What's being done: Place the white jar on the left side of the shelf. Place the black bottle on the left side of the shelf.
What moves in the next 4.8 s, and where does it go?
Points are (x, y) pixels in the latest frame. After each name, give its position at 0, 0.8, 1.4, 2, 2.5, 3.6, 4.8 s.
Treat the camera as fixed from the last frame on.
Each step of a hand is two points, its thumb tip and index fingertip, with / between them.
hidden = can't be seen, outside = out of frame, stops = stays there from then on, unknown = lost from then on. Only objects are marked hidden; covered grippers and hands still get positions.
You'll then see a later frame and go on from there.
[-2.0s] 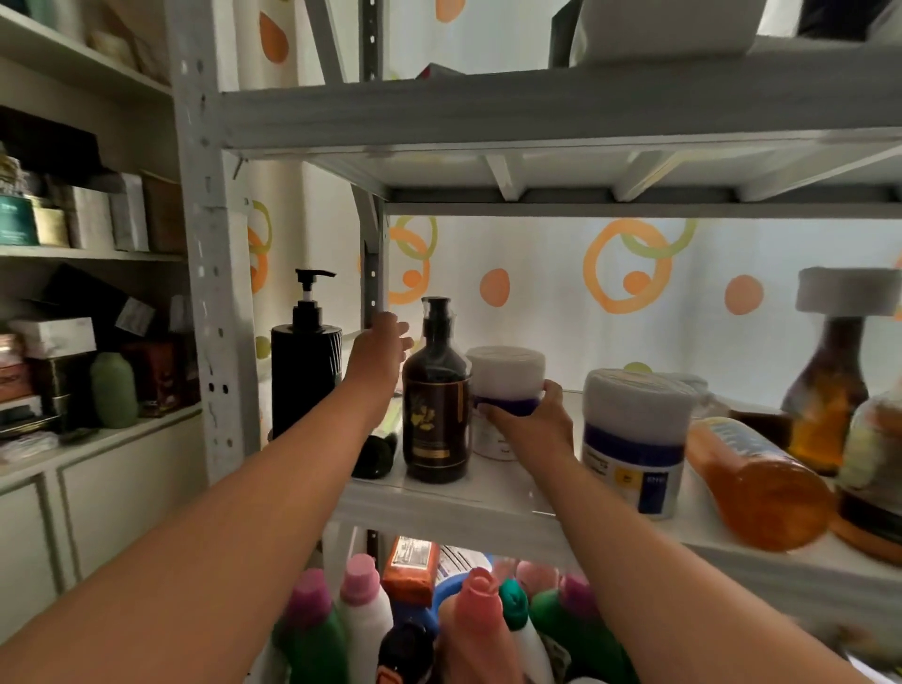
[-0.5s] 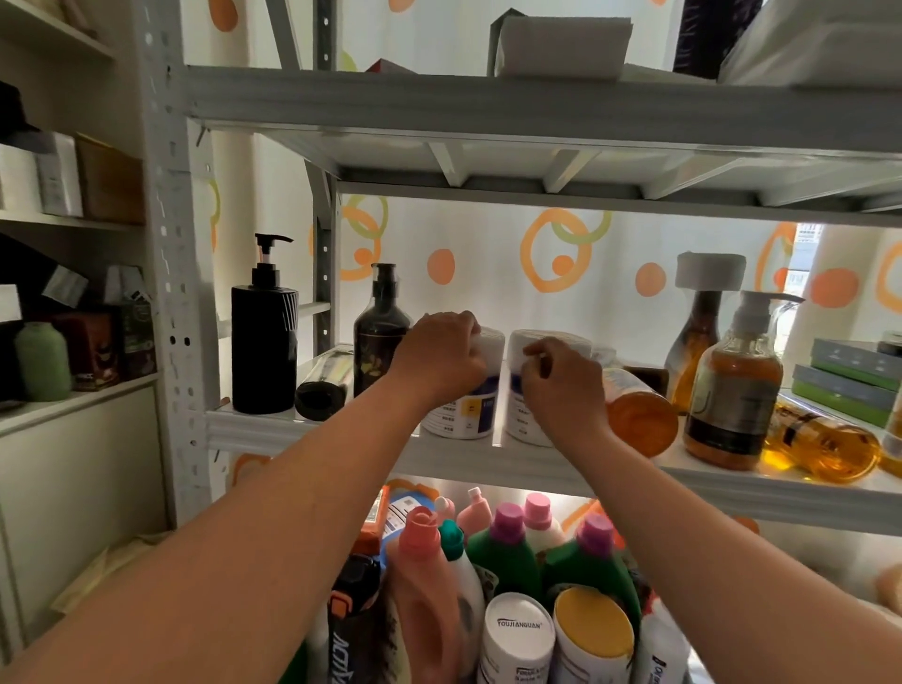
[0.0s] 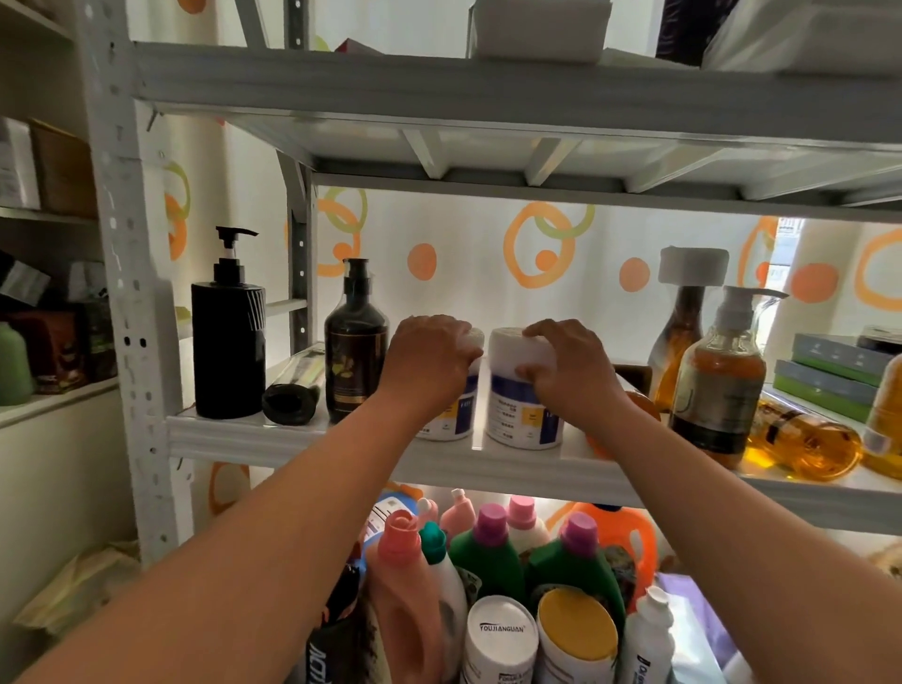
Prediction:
yellow bottle with black cap: (803, 440) (803, 440) (803, 440) (803, 440) (797, 412) (850, 393) (851, 394)
left hand: (469, 337)/(463, 355) (475, 340)/(471, 329) (669, 319)/(658, 319) outside/(883, 420) (838, 422)/(827, 415) (859, 433)/(878, 432) (855, 452)/(800, 416)
right hand: (520, 367)/(527, 331) (534, 384)/(531, 320) (670, 339)/(661, 314) (862, 428)/(882, 405) (826, 431)/(838, 412) (819, 453)/(882, 440) (869, 450)/outside

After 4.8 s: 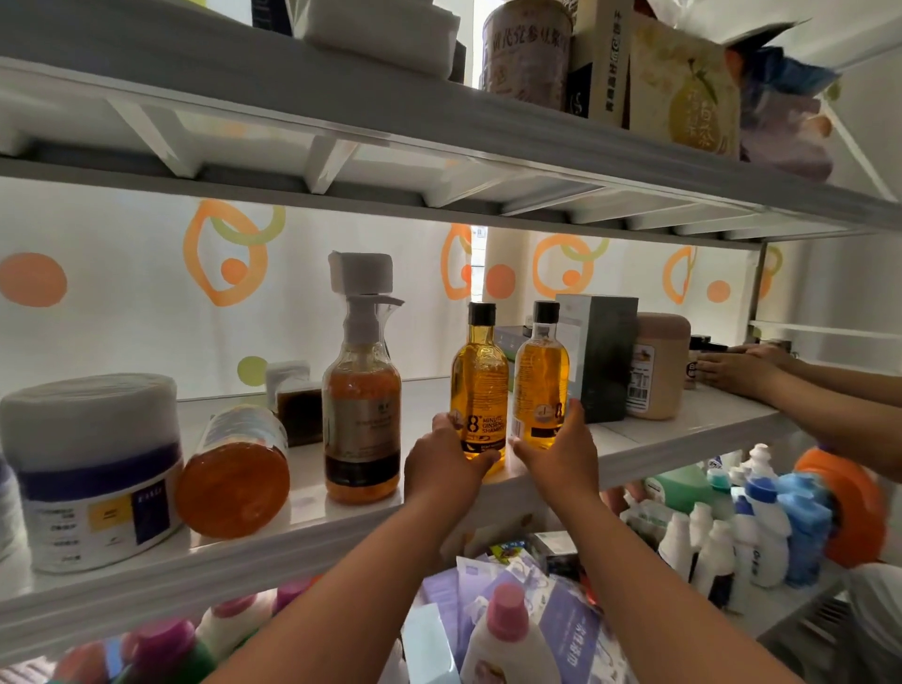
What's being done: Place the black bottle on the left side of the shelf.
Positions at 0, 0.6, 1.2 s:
left hand: (496, 443)/(460, 416) (509, 442)/(469, 413) (495, 430)/(451, 396)
right hand: (509, 437)/(559, 396) (520, 433)/(556, 400) (536, 417)/(558, 395)

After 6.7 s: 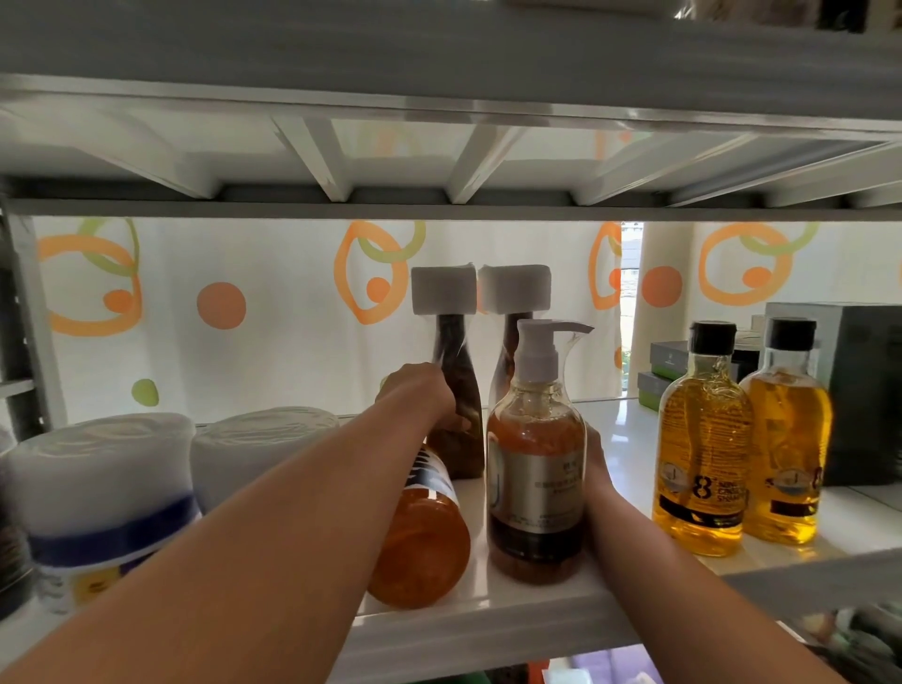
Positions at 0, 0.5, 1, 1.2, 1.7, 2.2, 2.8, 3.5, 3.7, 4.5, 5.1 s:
orange pump bottle with white label: (420, 529) (420, 529) (420, 529) (420, 529) (420, 529) (419, 532) (398, 493) (413, 469) (419, 471) stops
brown spray bottle with wrapped top: hidden (454, 388) (452, 382) (441, 358) stops

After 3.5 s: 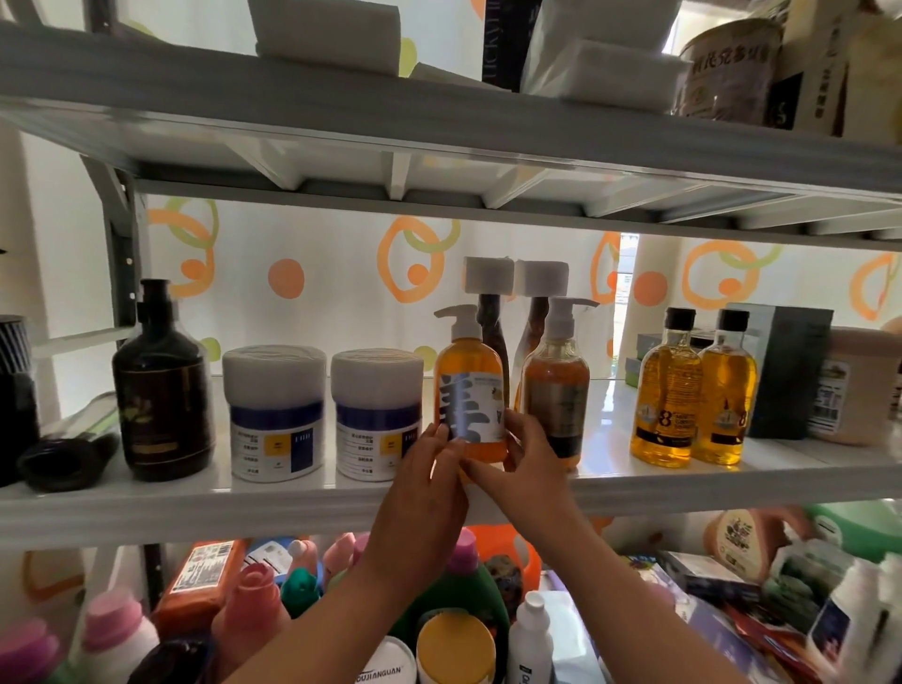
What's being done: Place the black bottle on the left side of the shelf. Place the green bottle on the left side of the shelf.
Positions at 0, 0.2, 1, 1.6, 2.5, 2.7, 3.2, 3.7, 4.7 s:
green pump bottle with tag: (73, 448) (73, 448) (73, 448) (73, 448) (73, 448) (73, 448) (73, 448) (79, 437) (50, 389)
left hand: (466, 489)/(461, 444) (477, 489)/(472, 456) (482, 487)/(463, 448) (482, 492)/(460, 448) (401, 447)/(404, 427) (271, 442)/(283, 423) (90, 464)/(81, 425) (95, 453)/(114, 427) (68, 493)/(77, 454)
right hand: (459, 445)/(493, 400) (463, 440)/(497, 408) (475, 437)/(496, 419) (472, 437)/(494, 414) (402, 407)/(428, 384) (314, 413)/(327, 396) (105, 412)/(104, 390) (72, 394)/(65, 374) (29, 440)/(37, 425)

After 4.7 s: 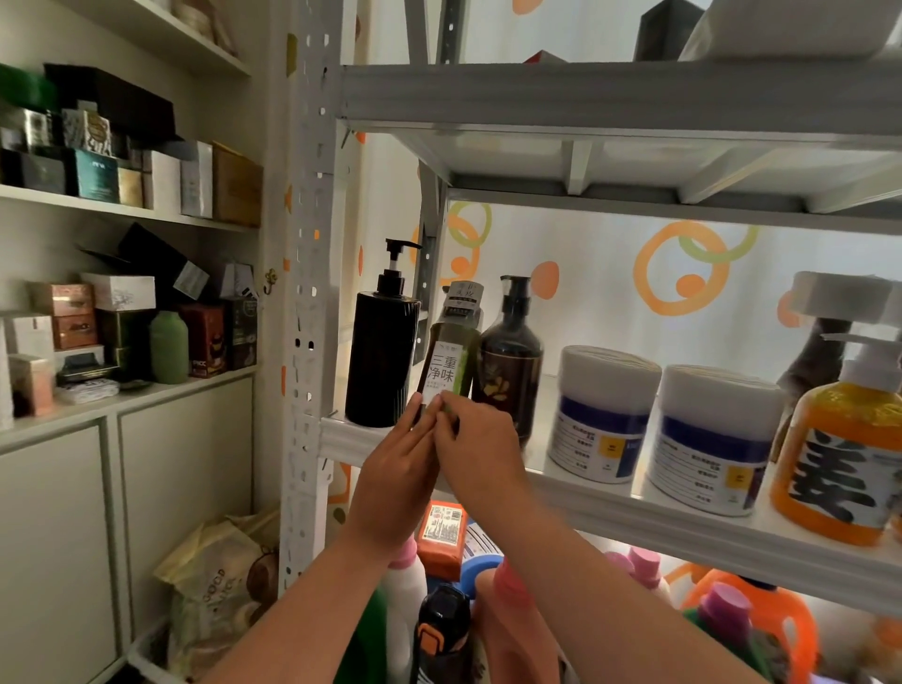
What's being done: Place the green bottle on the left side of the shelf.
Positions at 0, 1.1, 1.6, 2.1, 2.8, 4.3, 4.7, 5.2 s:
white jar with blue band: (603, 415) (603, 415) (603, 415) (603, 415) (603, 415) (603, 415) (620, 426) (607, 416)
white jar with blue band: (713, 439) (713, 439) (713, 439) (713, 439) (713, 439) (713, 439) (720, 444) (739, 447)
left hand: (453, 446)/(448, 414) (443, 373)/(427, 323) (444, 350)/(422, 310) (472, 295)/(434, 274) (481, 306)/(430, 262) (495, 313)/(440, 248) (695, 376)/(674, 346) (644, 391)/(650, 381)
right hand: (441, 398)/(436, 386) (443, 362)/(445, 383) (454, 344)/(468, 294) (479, 332)/(467, 295) (481, 342)/(536, 289) (646, 360)/(657, 335) (689, 387)/(684, 359) (706, 403)/(700, 369)

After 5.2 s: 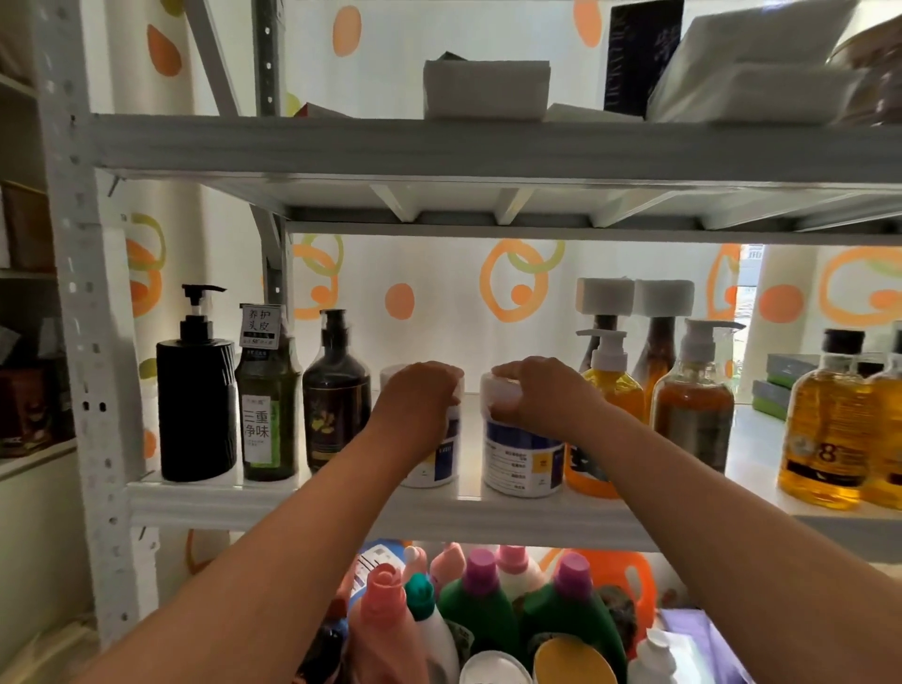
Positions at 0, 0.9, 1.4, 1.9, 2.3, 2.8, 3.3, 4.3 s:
white jar with blue band: (523, 436) (515, 419) stops
yellow bottle with black cap: (827, 429) (827, 429) (827, 429) (827, 429) (827, 429) (829, 425) (808, 428) (792, 426)
orange pump bottle with white label: (603, 420) (601, 425) (613, 425) (614, 426) (625, 426) (622, 425) (622, 427) (628, 401)
amber pump bottle with gold label: (692, 413) (693, 426) (698, 424) (706, 426) stops
left hand: (445, 401)/(452, 390) (656, 418)/(587, 357) (665, 408)/(603, 358) (661, 433)/(602, 373) (675, 428)/(608, 372) (667, 420)/(608, 375) (654, 417)/(606, 369) (733, 398)/(702, 402)
right hand: (490, 403)/(492, 373) (672, 440)/(749, 384) (664, 461)/(729, 403) (671, 465)/(741, 403) (677, 461)/(752, 398) (796, 446)/(868, 420) (786, 470)/(848, 444) (854, 466)/outside

